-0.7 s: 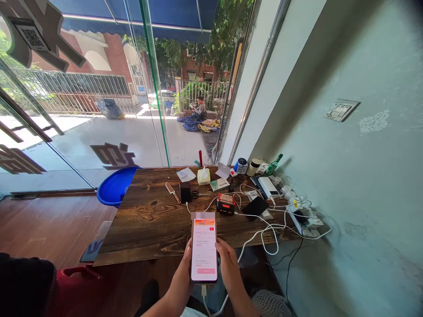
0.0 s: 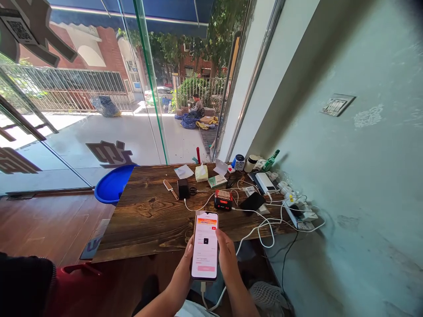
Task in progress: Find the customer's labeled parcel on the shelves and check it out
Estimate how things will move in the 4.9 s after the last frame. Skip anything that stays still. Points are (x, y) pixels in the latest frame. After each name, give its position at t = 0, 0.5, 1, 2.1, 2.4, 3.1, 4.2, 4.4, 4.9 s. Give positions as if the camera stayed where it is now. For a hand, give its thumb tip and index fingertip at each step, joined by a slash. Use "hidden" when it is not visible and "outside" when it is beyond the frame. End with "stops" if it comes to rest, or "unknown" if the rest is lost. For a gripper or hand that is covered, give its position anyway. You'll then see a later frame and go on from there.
left hand: (192, 243)/(200, 232) (194, 239)/(200, 229) (193, 240)/(199, 231) (193, 237)/(200, 229) (193, 237)/(199, 228) (197, 238)/(203, 228) (197, 240)/(203, 227) (196, 239)/(202, 228) (199, 236)/(204, 229)
right hand: (216, 228)/(206, 232) (214, 240)/(207, 238) (213, 239)/(204, 236) (218, 235)/(207, 242) (218, 254)/(218, 233) (219, 234)/(210, 232) (221, 221)/(215, 229) (220, 224)/(215, 228) (219, 228)/(212, 229)

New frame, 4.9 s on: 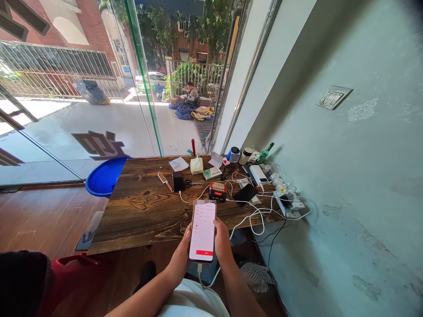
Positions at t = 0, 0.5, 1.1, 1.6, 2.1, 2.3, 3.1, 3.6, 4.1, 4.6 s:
left hand: (193, 229)/(199, 221) (190, 227)/(197, 218) (194, 257)/(195, 218) (198, 234)/(197, 218) (197, 245)/(199, 218) (197, 252)/(197, 218) (197, 253)/(194, 218) (195, 259)/(193, 220) (195, 259)/(194, 221) (194, 254)/(196, 220)
right hand: (213, 220)/(206, 221) (208, 220)/(202, 219) (210, 239)/(204, 220) (210, 241)/(203, 222) (207, 236)/(204, 221) (210, 240)/(206, 221) (206, 241)/(204, 223) (210, 240)/(203, 225) (211, 239)/(203, 226) (202, 254)/(203, 226)

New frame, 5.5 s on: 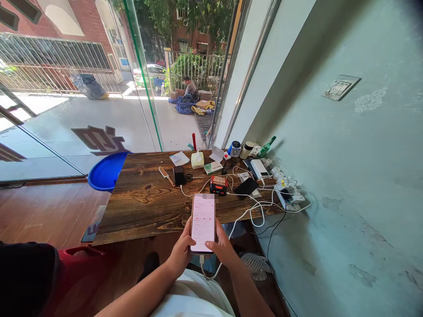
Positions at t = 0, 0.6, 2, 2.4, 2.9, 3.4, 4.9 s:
smartphone: (203, 224) (205, 226) stops
right hand: (205, 242)/(203, 218) (207, 228)/(203, 202) (215, 223)/(207, 222) (215, 227)/(208, 224) (213, 232)/(207, 226) (213, 233)/(207, 227) (216, 229)/(208, 224)

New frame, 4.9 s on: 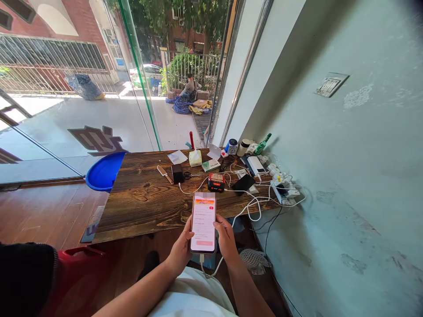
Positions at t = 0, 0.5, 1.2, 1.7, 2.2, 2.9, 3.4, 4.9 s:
right hand: (213, 221)/(205, 217) (212, 221)/(205, 218) (211, 221)/(204, 216) (210, 223)/(204, 217) (210, 221)/(205, 216) (210, 217)/(204, 216) (217, 216)/(212, 208) (219, 221)/(217, 202)

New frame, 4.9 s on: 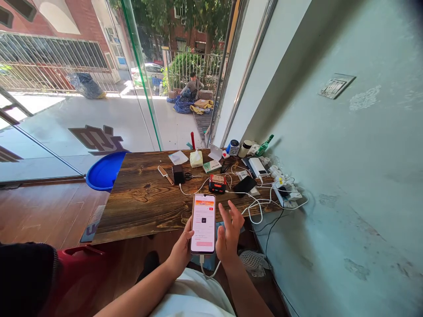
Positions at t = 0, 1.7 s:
smartphone: (204, 224) (185, 203)
white charging cable: (245, 210) (221, 212)
left hand: (194, 228)/(197, 211) (180, 207)/(175, 198)
right hand: (220, 225)/(218, 205) (195, 224)/(191, 226)

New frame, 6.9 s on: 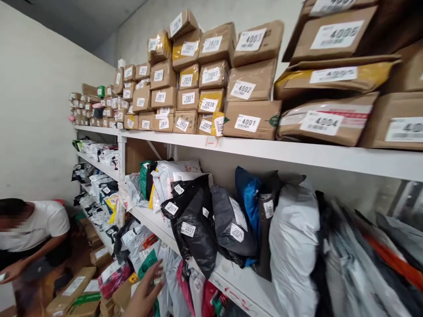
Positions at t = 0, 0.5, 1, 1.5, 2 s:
white mailer parcel labeled 2016: (185, 177) (185, 177) (184, 177) (184, 180) (160, 193)
left hand: (163, 275)/(160, 261) (186, 209)/(182, 203) (172, 185)/(174, 181) (180, 185)/(180, 188) (145, 203)/(145, 204)

